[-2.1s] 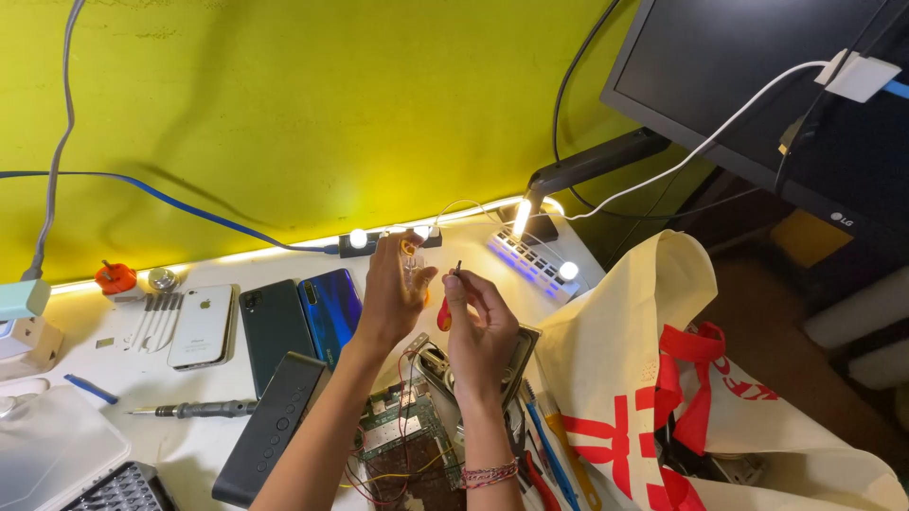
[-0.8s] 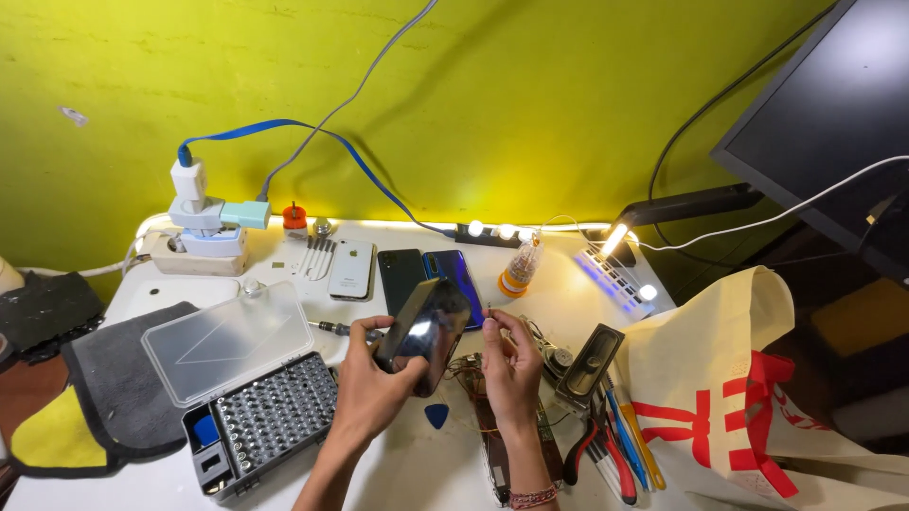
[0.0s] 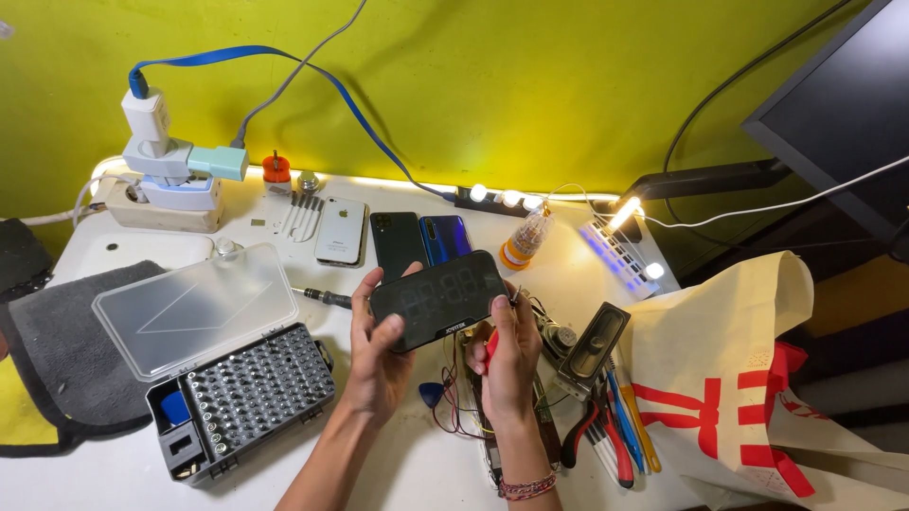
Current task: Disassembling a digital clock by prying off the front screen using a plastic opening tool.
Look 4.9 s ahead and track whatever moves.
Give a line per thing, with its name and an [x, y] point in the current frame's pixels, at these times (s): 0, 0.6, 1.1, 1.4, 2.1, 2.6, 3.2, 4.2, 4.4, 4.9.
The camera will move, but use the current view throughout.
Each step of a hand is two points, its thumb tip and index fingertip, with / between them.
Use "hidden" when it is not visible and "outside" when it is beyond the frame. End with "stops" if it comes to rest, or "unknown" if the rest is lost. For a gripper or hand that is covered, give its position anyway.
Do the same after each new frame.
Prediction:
black digital clock: [439, 299] [395, 297] [382, 306] [375, 307] [394, 318] [383, 310] [372, 309] stops
red and yellow screwdriver: [497, 335] [485, 343] [491, 361] [493, 366] [493, 369] [485, 361] [508, 366] [504, 349] stops
left hand: [401, 322]/[382, 271] [367, 303]/[346, 255] [346, 305]/[362, 260] [350, 305]/[357, 259] [390, 312]/[383, 265] [390, 310]/[389, 288] [364, 312]/[355, 262] [375, 318]/[363, 264] stops
right hand: [502, 299]/[492, 284] [498, 312]/[490, 344] [460, 358]/[456, 342] [465, 365]/[457, 351] [474, 371]/[470, 377] [479, 351]/[459, 357] [480, 364]/[477, 341] [480, 336]/[480, 318] stops

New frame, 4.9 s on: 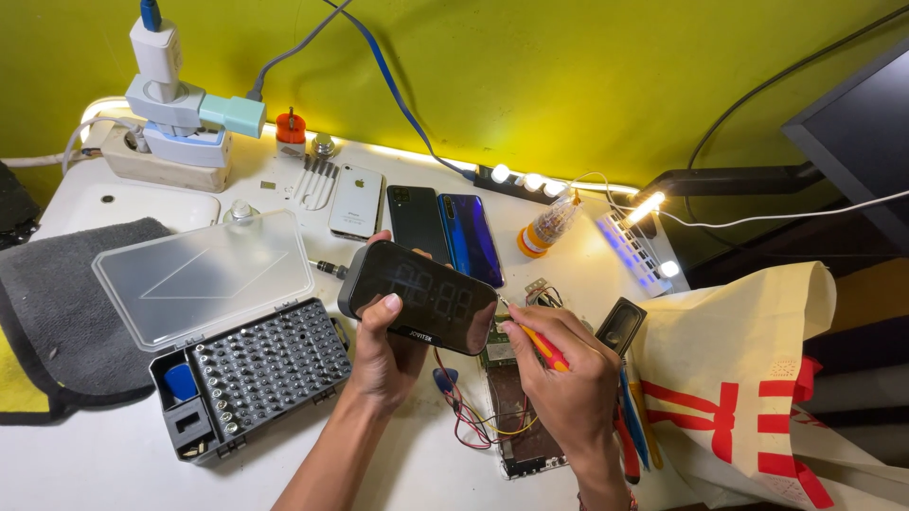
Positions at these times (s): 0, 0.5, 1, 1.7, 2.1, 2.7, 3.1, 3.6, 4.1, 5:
black digital clock: [420, 298] [419, 300] [427, 303] [420, 304] [416, 303] [416, 305] [418, 307] [437, 319] stops
red and yellow screwdriver: [540, 341] [535, 340] [523, 332] [548, 330] [537, 330] [527, 333] [529, 331] [550, 330] [536, 345] [522, 332]
left hand: [398, 296]/[388, 238] [400, 299]/[391, 244] [429, 307]/[409, 252] [385, 289]/[399, 246] [387, 290]/[392, 240] [393, 295]/[396, 244] [398, 297]/[415, 271] [409, 297]/[426, 252] [396, 296]/[418, 250] [430, 313]/[431, 260]
right hand: [509, 324]/[511, 309] [508, 330]/[506, 313] [509, 329]/[503, 317] [518, 328]/[508, 327] [509, 324]/[502, 312] [510, 316]/[498, 314] [503, 319]/[496, 330] [514, 324]/[511, 311] [516, 342]/[508, 338] [514, 339]/[499, 333]

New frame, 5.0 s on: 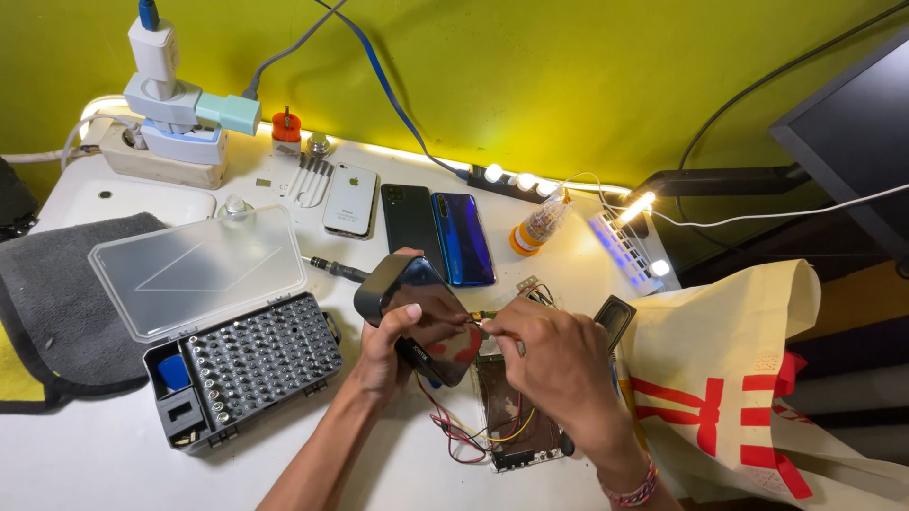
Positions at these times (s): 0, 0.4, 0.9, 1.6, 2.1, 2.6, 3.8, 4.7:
black digital clock: [422, 318] [421, 323] [410, 310] [407, 312] [418, 323] [416, 320] [400, 302] [400, 305]
red and yellow screwdriver: [511, 329] [535, 329] [543, 338] [515, 338] [536, 345] [561, 335] [499, 361] [499, 361]
blue plastic opening pick: [433, 383] [433, 383] [433, 383] [433, 383] hidden hidden [486, 339] [470, 328]
left hand: [420, 309]/[422, 258] [409, 301]/[422, 250] [376, 286]/[399, 248] [385, 298]/[399, 253] [407, 309]/[418, 258] [392, 291]/[415, 251] [342, 275]/[411, 254] [348, 285]/[417, 276]
right hand: [504, 336]/[489, 330] [504, 339]/[493, 338] [506, 335]/[496, 328] [502, 335]/[486, 332] [504, 340]/[500, 357] [504, 346]/[492, 337] [481, 349]/[485, 335] [470, 330]/[474, 335]

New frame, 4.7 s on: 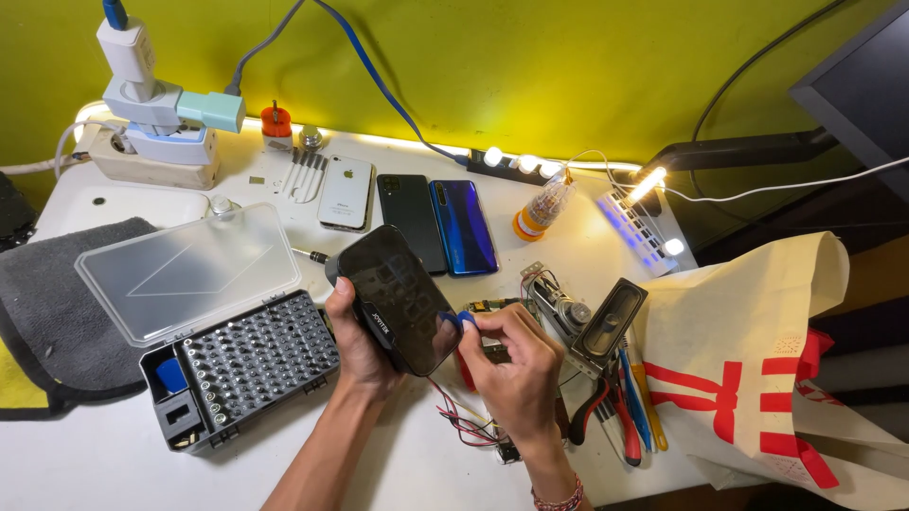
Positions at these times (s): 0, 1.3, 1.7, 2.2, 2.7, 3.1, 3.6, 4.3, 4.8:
blue plastic opening pick: [464, 321] [461, 339] [448, 353] [443, 364] [452, 366] [453, 372] [447, 381] stops
left hand: [339, 281]/[412, 268] [346, 276]/[415, 266] [327, 277]/[398, 259] [335, 287]/[406, 268] [357, 287]/[406, 276] [356, 287]/[410, 278] [359, 288]/[413, 284] [359, 289]/[416, 279] [357, 292]/[401, 286]
right hand: [467, 323]/[471, 328] [462, 334]/[460, 335] [449, 357]/[462, 356] [441, 367]/[454, 368] [454, 366]/[459, 347] [454, 367]/[455, 400] [449, 374]/[446, 402] [444, 378]/[455, 417] [442, 376]/[450, 413]

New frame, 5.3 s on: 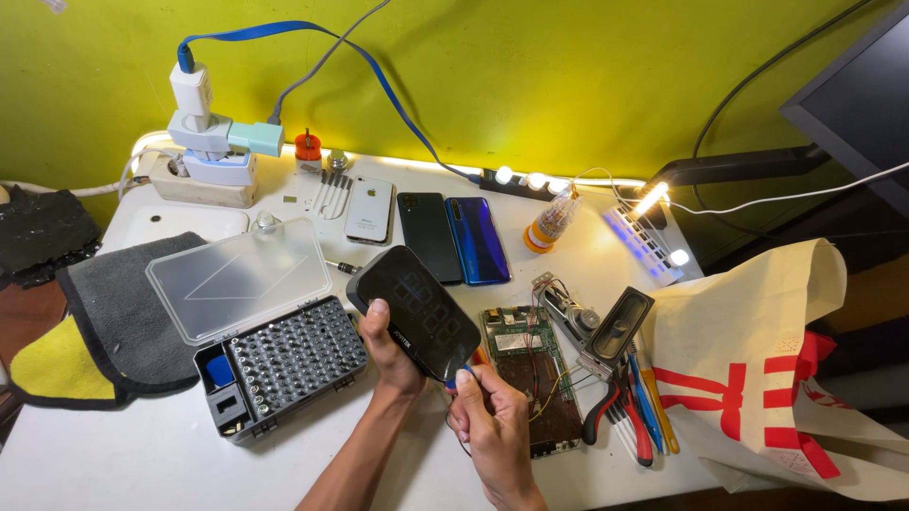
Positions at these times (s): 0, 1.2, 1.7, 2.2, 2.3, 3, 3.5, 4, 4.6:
black digital clock: [415, 314] [429, 314] [430, 315] [443, 322] [443, 322] [439, 322] [446, 327] [447, 329] [440, 322]
blue plastic opening pick: [457, 379] [483, 375] [496, 369] [513, 359] [516, 359] [518, 364] [510, 359] [510, 360] [501, 365]
left hand: [378, 302]/[413, 297] [380, 301]/[432, 285] [378, 294]/[444, 280] [404, 303]/[456, 305] [408, 305]/[467, 304] [398, 304]/[445, 293] [433, 308]/[456, 287] [422, 305]/[459, 295] [393, 296]/[447, 287]
right hand: [461, 373]/[452, 400] [490, 376]/[481, 407] [503, 371]/[495, 403] [512, 364]/[516, 385] [515, 365]/[524, 386] [518, 367]/[523, 386] [515, 370]/[524, 380] [512, 363]/[531, 379] [501, 366]/[518, 393]

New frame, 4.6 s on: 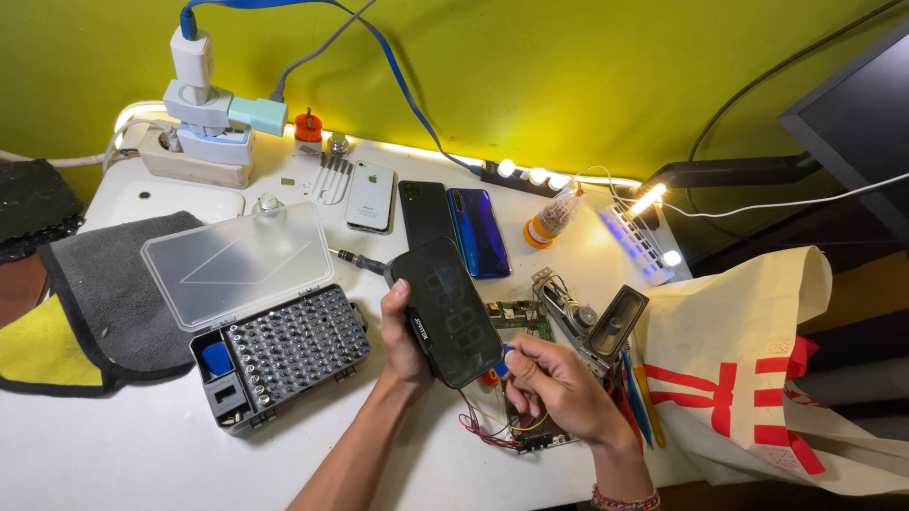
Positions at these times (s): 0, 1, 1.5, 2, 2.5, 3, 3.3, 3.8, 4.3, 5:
black digital clock: [445, 312] [429, 311] [424, 304] [425, 301] [429, 303] [434, 303] [437, 307] [439, 311] stops
blue plastic opening pick: [506, 358] [474, 375] [478, 366] [477, 357] [433, 386] [510, 346] [514, 337] stops
left hand: [399, 285]/[452, 278] [387, 300]/[431, 288] [395, 301]/[397, 266] [346, 277]/[411, 250] [354, 291]/[420, 266] [353, 277]/[414, 266] [361, 276]/[428, 262] stops
right hand: [507, 359]/[522, 386] [475, 374]/[477, 406] [478, 364]/[476, 389] [479, 356]/[478, 383] [438, 390]/[440, 420] [518, 345]/[518, 382] [517, 337]/[513, 366] [523, 336]/[521, 366] [524, 337]/[521, 366] [516, 341]/[531, 362]

